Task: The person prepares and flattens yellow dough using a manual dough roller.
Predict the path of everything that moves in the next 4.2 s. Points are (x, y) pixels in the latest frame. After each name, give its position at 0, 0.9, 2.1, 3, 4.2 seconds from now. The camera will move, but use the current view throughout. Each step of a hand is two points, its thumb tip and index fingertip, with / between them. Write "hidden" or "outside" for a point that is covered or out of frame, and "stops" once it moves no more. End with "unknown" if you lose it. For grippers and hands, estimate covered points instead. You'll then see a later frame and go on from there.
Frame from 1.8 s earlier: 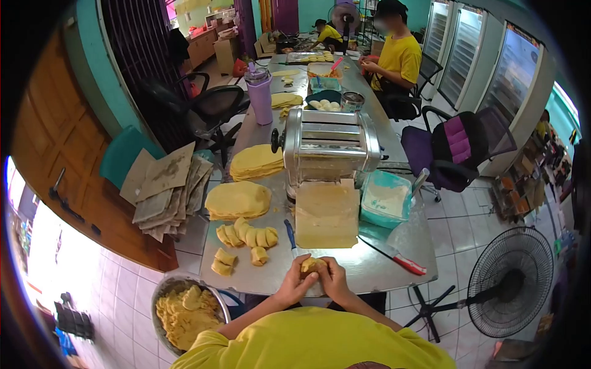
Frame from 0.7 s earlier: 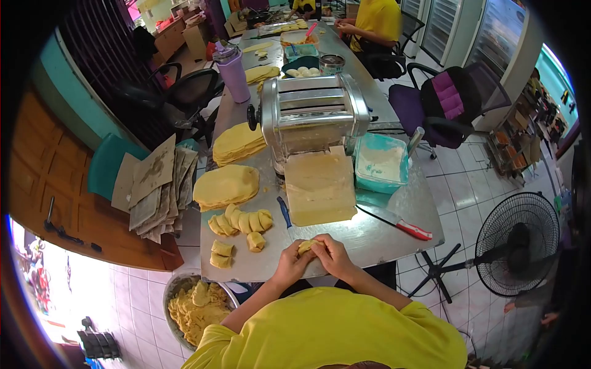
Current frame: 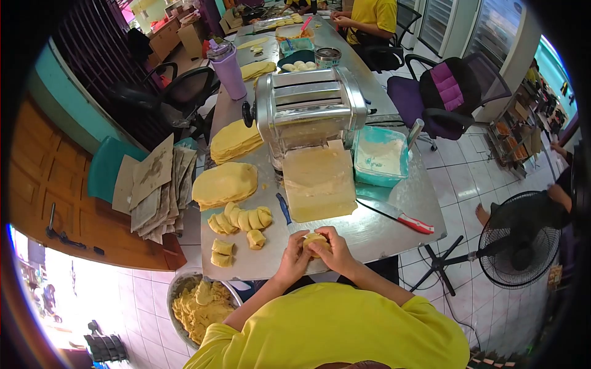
yellow dough piece: (315, 242) (316, 254) (312, 244) stops
left hand: (311, 246)/(308, 234) (321, 258)/(316, 250) (318, 252)/(312, 243) (309, 243)/(309, 240) (314, 247)/(309, 239)
right hand: (313, 242)/(317, 236) (315, 243)/(325, 248) (311, 244)/(318, 241) stops

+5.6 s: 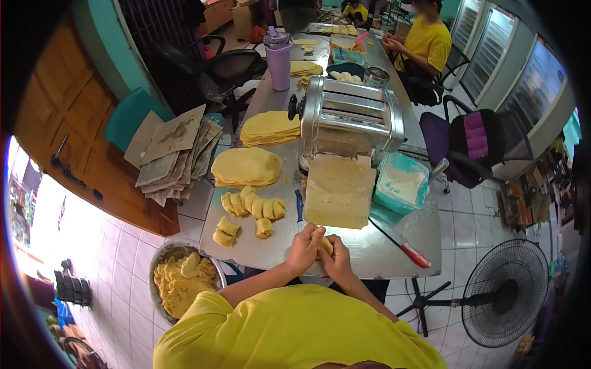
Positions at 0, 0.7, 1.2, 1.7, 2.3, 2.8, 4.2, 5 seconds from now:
yellow dough piece: (326, 245) (326, 247) (325, 250) (326, 249) (328, 247) (332, 226) (357, 97) (354, 110)
left hand: (321, 229)/(320, 233) (320, 225)/(322, 237) (317, 224)/(321, 238) (321, 222)/(324, 239) (321, 222)/(324, 236) (318, 197)/(325, 216) (319, 148)/(314, 138) (344, 112)/(348, 105)
right hand: (319, 246)/(323, 242) (323, 245)/(325, 242) (323, 244)/(327, 245) (324, 244)/(328, 246) (328, 243)/(333, 246) (330, 222)/(332, 219) (356, 91)/(362, 92) (355, 116)/(354, 108)

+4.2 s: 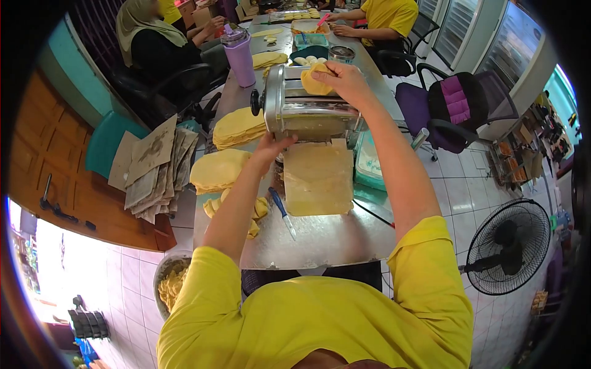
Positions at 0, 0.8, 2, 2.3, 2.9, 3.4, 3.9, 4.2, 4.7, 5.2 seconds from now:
yellow dough piece: (318, 80) (318, 94) (317, 94) (314, 93) (306, 99) (320, 136) (319, 145) (318, 151) (317, 156) (319, 160)
left hand: (290, 139)/(283, 129) (309, 98)/(312, 89) (313, 98)/(315, 90) (312, 98)/(316, 87) (307, 134)/(295, 129) (311, 128)/(308, 126) (312, 143)/(312, 136) (314, 159)/(309, 144) (317, 174)/(308, 152) (316, 187)/(302, 160)
right hand: (315, 74)/(323, 73) (320, 100)/(318, 92) (327, 96)/(323, 94) (323, 96)/(322, 94) (308, 96)/(314, 95) (308, 97)/(312, 97) (307, 98)/(307, 100) (308, 98)/(311, 99) (300, 91)/(304, 78) (299, 94)/(302, 79)

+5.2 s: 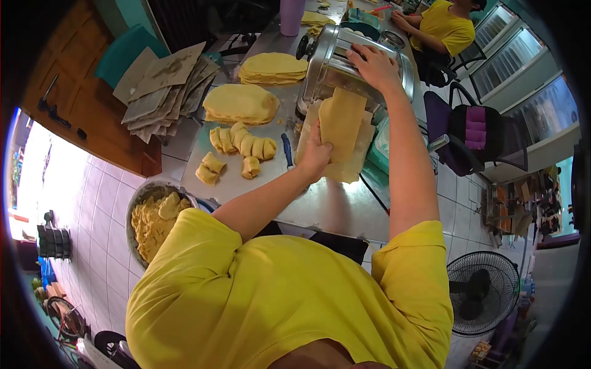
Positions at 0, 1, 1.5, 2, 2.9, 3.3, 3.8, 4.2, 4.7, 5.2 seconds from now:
yellow dough piece: (342, 125) (341, 143) stops
yellow dough piece: (207, 175) (207, 175) (206, 166) (238, 124) (367, 59) (366, 62) (362, 60) (364, 61) (362, 60) (352, 59)
left hand: (333, 148)/(327, 118) (263, 156)/(256, 135) (212, 172)/(203, 154) (244, 130)/(244, 112) (363, 63)/(371, 56) (362, 60)/(374, 53) (355, 60)/(362, 52) (362, 66)/(365, 51) (352, 60)/(365, 52) (355, 108)/(359, 95)
right hand: (349, 56)/(354, 45) (348, 59)/(353, 47) (351, 55)/(356, 47) (355, 53)/(359, 46) (369, 71)/(369, 64) (371, 71)/(370, 66) (367, 72)/(366, 66) (372, 68)/(370, 66) (370, 68)/(367, 65) (359, 61)/(360, 60)

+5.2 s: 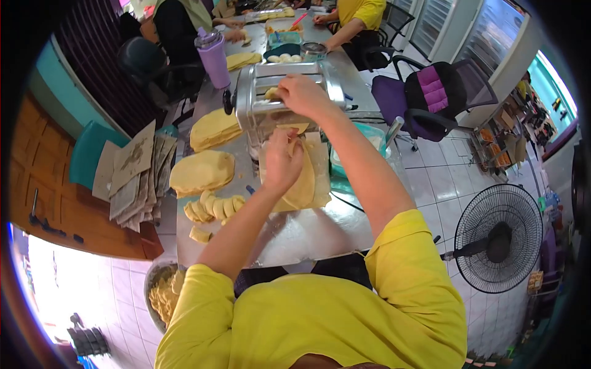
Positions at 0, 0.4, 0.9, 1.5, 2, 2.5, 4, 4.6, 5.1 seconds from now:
yellow dough piece: (273, 93) (294, 126) (290, 137) (290, 147) (290, 151) (290, 157) (291, 183) (292, 155) (293, 150)
left hand: (293, 139)/(291, 125) (283, 123)/(272, 119) (291, 131)/(286, 126) (291, 148)/(289, 138) (293, 157)/(289, 145) (291, 165)/(287, 153) (291, 213)/(295, 207) (279, 140)/(287, 141) (288, 160)/(288, 151)
right hand: (280, 91)/(282, 90) (277, 92)/(282, 93) (274, 93)/(281, 92) (272, 92)/(281, 91) (272, 92)/(282, 90) (273, 90)/(280, 88) (265, 92)/(273, 72) (266, 92)/(273, 71) (271, 79)/(277, 70)

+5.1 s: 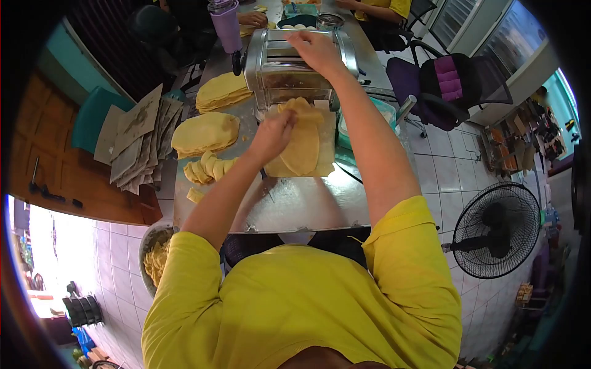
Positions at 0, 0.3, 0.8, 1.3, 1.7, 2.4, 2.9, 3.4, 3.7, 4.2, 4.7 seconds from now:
yellow dough piece: (300, 115) (293, 85) (304, 36) (301, 41) (300, 46) (299, 44) (285, 56) (286, 57) (301, 97) (299, 105) (297, 112)
left hand: (294, 124)/(295, 116) (298, 60)/(298, 63) (294, 34)/(295, 17) (293, 46)/(294, 30) (295, 56)/(297, 43) (295, 45)/(292, 35) (298, 101)/(291, 95) (294, 90)/(290, 90) (292, 91)/(287, 89) (295, 101)/(296, 98) (292, 114)/(296, 109)
right hand: (284, 41)/(291, 35) (302, 38)/(292, 48) (308, 32)/(305, 25) (302, 44)/(304, 38) (304, 59)/(302, 47) (295, 54)/(299, 44) (288, 60)/(297, 55) (291, 56)/(294, 52) (292, 55)/(290, 51) (293, 54)/(290, 51) (287, 55)/(288, 56)

